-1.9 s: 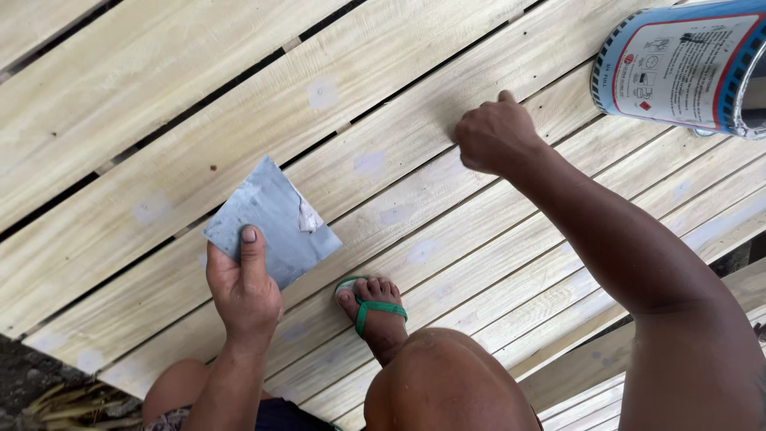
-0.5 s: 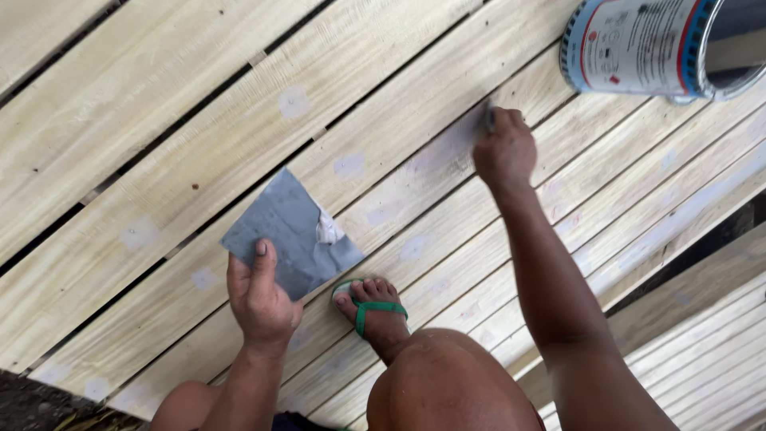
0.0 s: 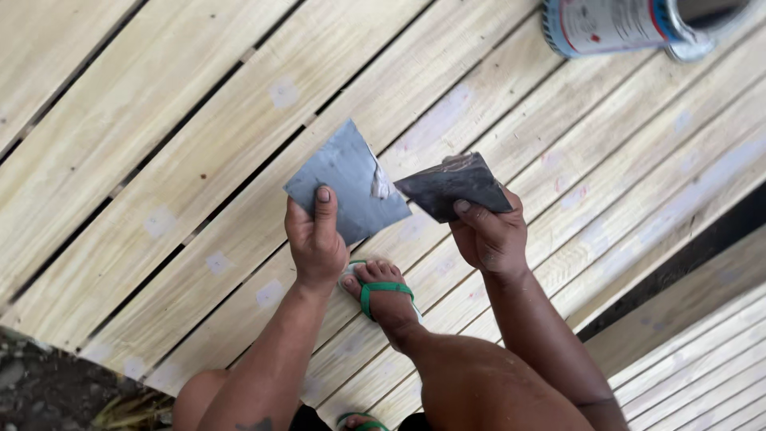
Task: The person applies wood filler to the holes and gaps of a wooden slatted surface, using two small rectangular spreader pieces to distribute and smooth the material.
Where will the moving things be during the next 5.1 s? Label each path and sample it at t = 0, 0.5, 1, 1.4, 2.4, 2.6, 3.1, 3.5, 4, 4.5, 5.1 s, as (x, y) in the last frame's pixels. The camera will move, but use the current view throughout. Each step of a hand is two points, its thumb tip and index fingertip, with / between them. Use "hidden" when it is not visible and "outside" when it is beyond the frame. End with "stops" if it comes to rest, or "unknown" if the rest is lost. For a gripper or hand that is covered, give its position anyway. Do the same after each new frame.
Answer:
larger grey rectangular spreader: (347, 183) (363, 239) (326, 219) (329, 244) (312, 262) (325, 253) (384, 228) (440, 240) (398, 230) (392, 243) (370, 262)
smaller grey rectangular spreader: (452, 188) (451, 252) (517, 117) (502, 112) (507, 70) (476, 79) (460, 252) (497, 257) (547, 148) (537, 137) (523, 133)
left hand: (321, 194)/(326, 179) (345, 243)/(350, 227) (308, 230)/(309, 215) (309, 252)/(311, 240) (289, 265)/(291, 246) (299, 264)/(299, 237) (360, 238)/(367, 225) (428, 238)/(428, 219) (379, 233)/(375, 213) (373, 251)/(376, 236) (350, 263)/(352, 244)
right hand: (449, 210)/(438, 177) (455, 269)/(429, 255) (534, 136)/(510, 115) (518, 124)/(505, 103) (514, 73)/(506, 56) (479, 97)/(471, 87) (459, 272)/(449, 250) (506, 272)/(490, 256) (556, 161)/(545, 144) (551, 157)/(540, 142) (536, 139)/(520, 125)

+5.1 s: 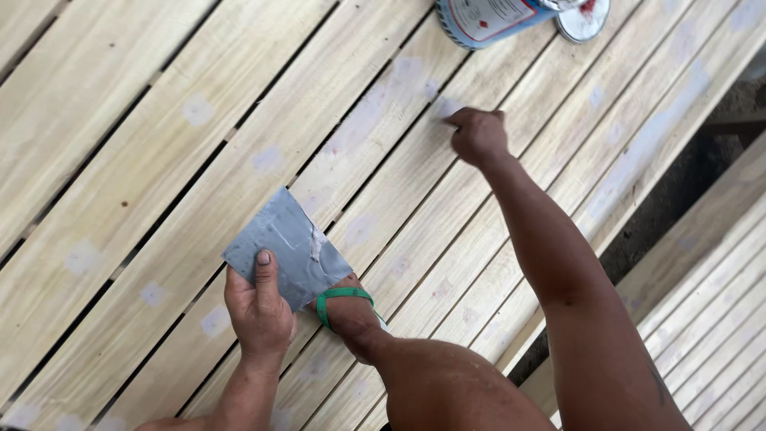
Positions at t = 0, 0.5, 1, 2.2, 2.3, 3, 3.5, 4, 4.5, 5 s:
larger grey rectangular spreader: (287, 249) (276, 245) (276, 237) (363, 267) (347, 268) (262, 235) (268, 247) (168, 226) hidden hidden
smaller grey rectangular spreader: (450, 121) (393, 179) (396, 228) (403, 243) (389, 256) (360, 245) (359, 275) (372, 270) outside hidden
left hand: (262, 251)/(268, 233) (246, 258)/(256, 247) (239, 246)/(247, 213) (337, 264)/(343, 241) (318, 259)/(324, 234) (234, 249)/(243, 234) (222, 255)/(234, 227) (124, 264)/(131, 215) unknown
right hand: (462, 124)/(446, 114) (408, 195)/(389, 174) (408, 229)/(371, 184) (415, 197)/(366, 158) (386, 222)/(350, 191) (363, 277)/(353, 258) (379, 293)/(379, 291) (368, 270)/(341, 256) outside unknown

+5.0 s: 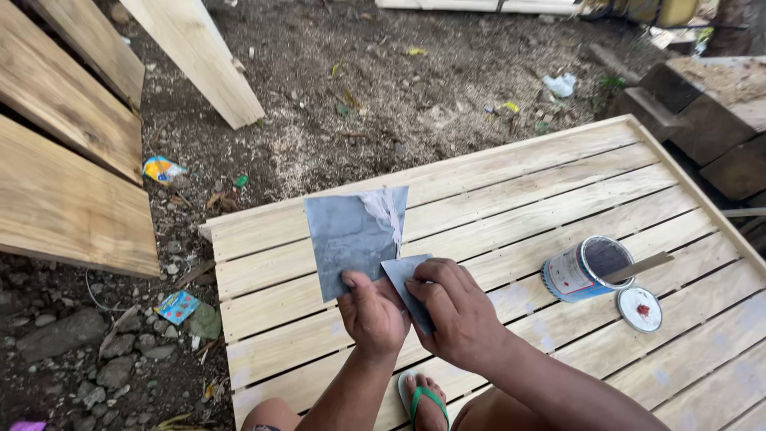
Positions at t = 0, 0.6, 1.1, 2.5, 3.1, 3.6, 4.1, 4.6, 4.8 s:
larger grey rectangular spreader: (356, 237) (419, 331) (388, 348) (353, 259) (331, 261) (323, 279) (309, 257) (273, 326) (289, 328)
smaller grey rectangular spreader: (409, 287) (446, 270) (423, 325) (391, 361) (430, 317) (395, 292) (388, 303) (366, 282) (358, 266)
left hand: (354, 277)/(374, 260) (400, 335)/(412, 294) (353, 335)/(375, 310) (322, 294)/(340, 268) (301, 282)/(313, 258) (302, 286)/(306, 272) (288, 264)/(290, 255) (243, 329)/(258, 313) (260, 330)/(275, 316)
right hand: (416, 306)/(413, 280) (467, 297)/(463, 293) (404, 292)/(407, 246) (376, 330)/(380, 333) (444, 310)/(440, 294) (405, 299)/(386, 287) (409, 297)/(390, 292) (370, 273)/(360, 266) (359, 262)/(348, 256)

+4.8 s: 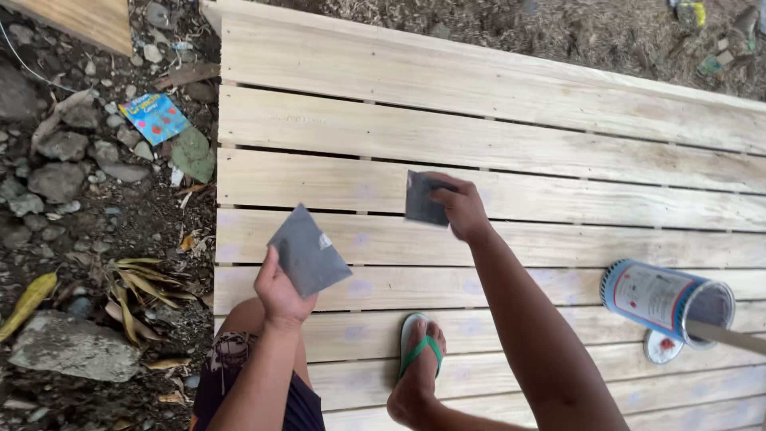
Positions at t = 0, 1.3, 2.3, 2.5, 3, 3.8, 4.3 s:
larger grey rectangular spreader: (309, 251) (362, 270) (384, 289) (393, 286) (358, 252) (258, 208) (243, 208)
smaller grey rectangular spreader: (427, 199) hidden (234, 201) (230, 212) (239, 195) (280, 216) (263, 85)
left hand: (269, 243)/(293, 223) (351, 233)/(363, 234) (385, 245)/(391, 236) (402, 246)/(408, 233) (346, 226)/(354, 226) (242, 211)/(252, 203) (228, 218)/(233, 208)
right hand: (432, 194)/(420, 177) (241, 164)/(228, 152) (237, 202)/(220, 190) (246, 226)/(221, 208) (250, 202)/(225, 193) (293, 213)/(267, 212) (275, 99)/(260, 116)

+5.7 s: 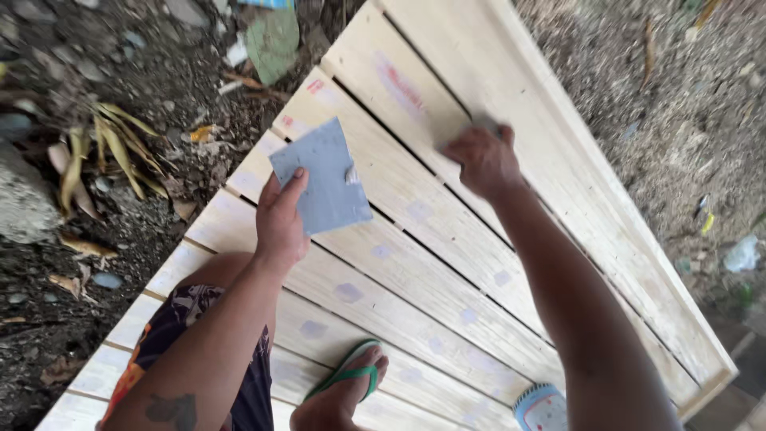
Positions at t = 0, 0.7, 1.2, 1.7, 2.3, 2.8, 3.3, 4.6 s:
larger grey rectangular spreader: (322, 177) outside hidden outside hidden hidden hidden (560, 39)
smaller grey rectangular spreader: (467, 140) outside outside (522, 200) (460, 144) (390, 68) hidden (711, 127)
left hand: (304, 176)/(310, 161) outside unknown
right hand: (472, 163)/(445, 162) outside outside (516, 218)/(521, 202) (443, 151)/(468, 148) (374, 95)/(380, 94) (491, 166)/(490, 164) (674, 116)/(684, 66)

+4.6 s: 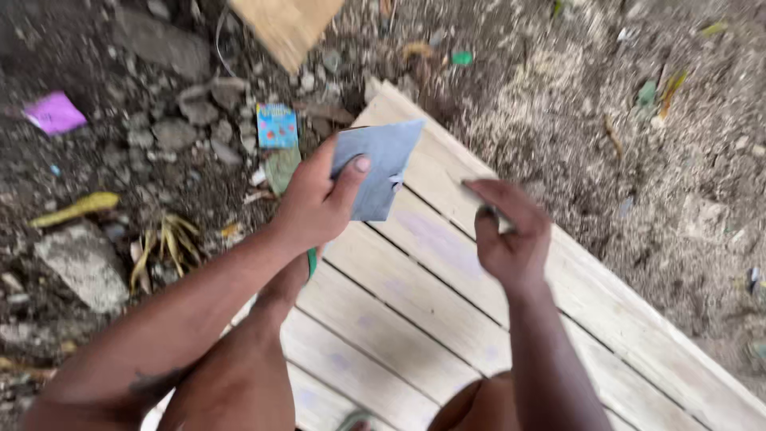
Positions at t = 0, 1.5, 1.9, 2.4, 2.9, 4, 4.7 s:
larger grey rectangular spreader: (373, 168) (189, 152) (196, 161) (218, 153) (207, 162) (210, 153) (205, 157)
smaller grey rectangular spreader: (491, 208) (342, 178) (331, 172) (331, 172) hidden (339, 156) (339, 154)
left hand: (364, 157)/(364, 134) (162, 147)/(163, 131) (167, 148)/(171, 135) (189, 145)/(191, 137) (176, 149)/(182, 144) (188, 147)/(192, 136) (187, 142)/(189, 132)
right hand: (473, 202)/(454, 175) (339, 194)/(325, 182) (340, 178)/(336, 163) (334, 188)/(327, 176) (359, 175)/(363, 165) (341, 169)/(339, 148) (347, 166)/(336, 144)

